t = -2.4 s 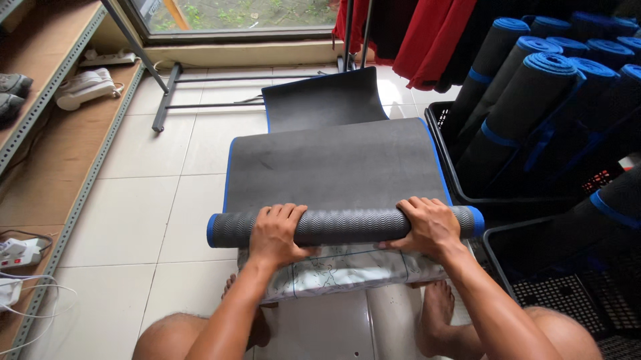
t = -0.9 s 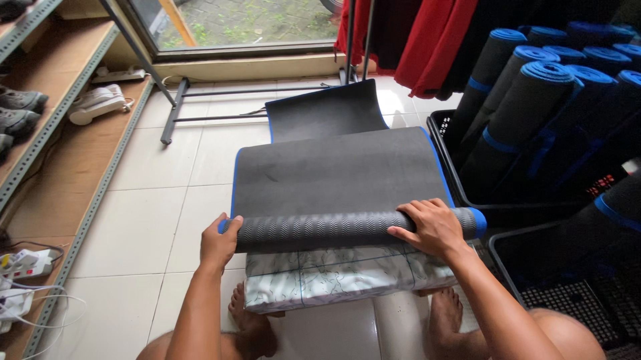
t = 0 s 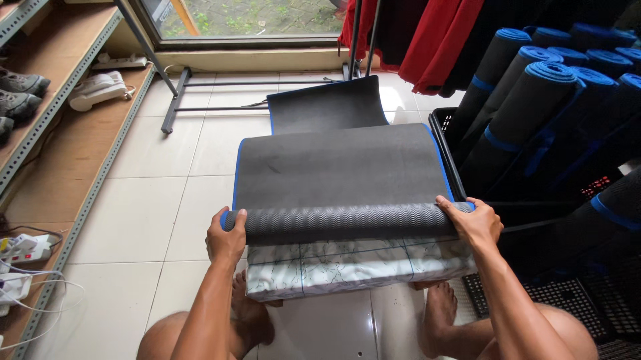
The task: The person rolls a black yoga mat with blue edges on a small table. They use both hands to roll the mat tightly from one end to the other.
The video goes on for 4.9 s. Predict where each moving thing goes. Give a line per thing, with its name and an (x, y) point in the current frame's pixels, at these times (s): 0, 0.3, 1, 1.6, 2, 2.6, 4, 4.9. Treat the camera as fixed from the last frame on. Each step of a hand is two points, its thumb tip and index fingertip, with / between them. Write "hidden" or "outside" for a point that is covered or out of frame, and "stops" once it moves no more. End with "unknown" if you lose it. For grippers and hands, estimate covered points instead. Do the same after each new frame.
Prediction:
left hand: (244, 211)/(226, 210) (245, 211)/(223, 212) (244, 213)/(223, 223) (249, 210)/(226, 211) (247, 211)/(230, 211) (257, 204)/(238, 206) (305, 215)/(296, 191) (324, 235)/(314, 203)
right hand: (439, 197)/(468, 199) (443, 197)/(470, 197) (444, 198)/(474, 203) (443, 198)/(471, 202) (442, 195)/(467, 200) (450, 198)/(473, 204) (392, 240)/(400, 201) (389, 236)/(399, 201)

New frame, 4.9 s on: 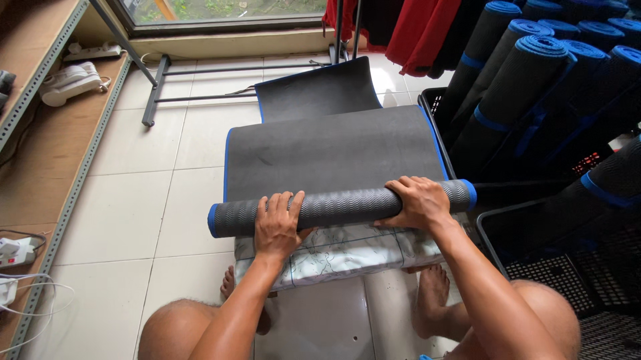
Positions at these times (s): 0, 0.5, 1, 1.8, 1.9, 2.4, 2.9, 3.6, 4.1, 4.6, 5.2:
left hand: (313, 227)/(300, 195) (315, 229)/(294, 199) (319, 241)/(300, 206) (322, 243)/(316, 201) (324, 240)/(316, 199) (322, 241)/(313, 206) (323, 239)/(307, 206) (231, 204)/(235, 196) (228, 206)/(210, 202) (229, 209)/(211, 204) (227, 211)/(207, 209)
right hand: (379, 225)/(388, 188) (373, 228)/(383, 202) (376, 241)/(381, 202) (376, 240)/(380, 200) (377, 241)/(379, 201) (368, 236)/(379, 198) (367, 238)/(374, 195) (375, 207)/(392, 197) (425, 188)/(440, 184) (451, 189)/(460, 185) (452, 181)/(460, 180)

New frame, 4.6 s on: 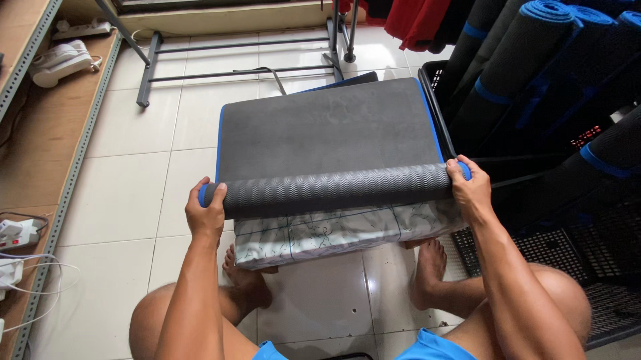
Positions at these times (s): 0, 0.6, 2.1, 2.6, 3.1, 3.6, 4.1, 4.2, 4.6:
left hand: (225, 185)/(207, 180) (223, 187)/(204, 186) (228, 181)/(211, 184) (239, 177)/(225, 180) (231, 178)/(218, 186) (230, 178)/(216, 186) (302, 201)/(282, 168) (301, 202)/(281, 165) (305, 209)/(285, 170)
right hand: (448, 162)/(458, 158) (450, 154)/(458, 153) (448, 150)/(456, 150) (463, 150)/(470, 153) (459, 154)/(470, 142) (398, 199)/(414, 154) (394, 195)/(410, 154) (393, 194)/(410, 153) (389, 198)/(406, 154)

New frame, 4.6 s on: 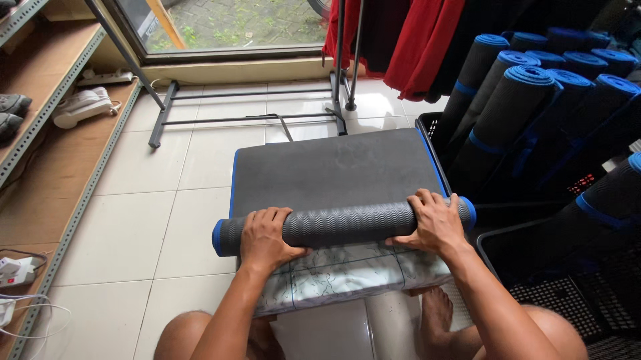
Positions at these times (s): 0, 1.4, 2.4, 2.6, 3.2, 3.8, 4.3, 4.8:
left hand: (309, 253)/(289, 214) (308, 249)/(289, 211) (306, 254)/(285, 217) (307, 255)/(284, 216) (306, 253)/(282, 219) (307, 256)/(294, 220) (314, 251)/(304, 214) (315, 253)/(306, 214)
right hand: (391, 243)/(407, 201) (378, 243)/(391, 205) (376, 244)/(389, 209) (375, 244)/(387, 210) (373, 241)/(390, 213) (370, 254)/(375, 205) (370, 254)/(372, 213) (369, 251)/(369, 211)

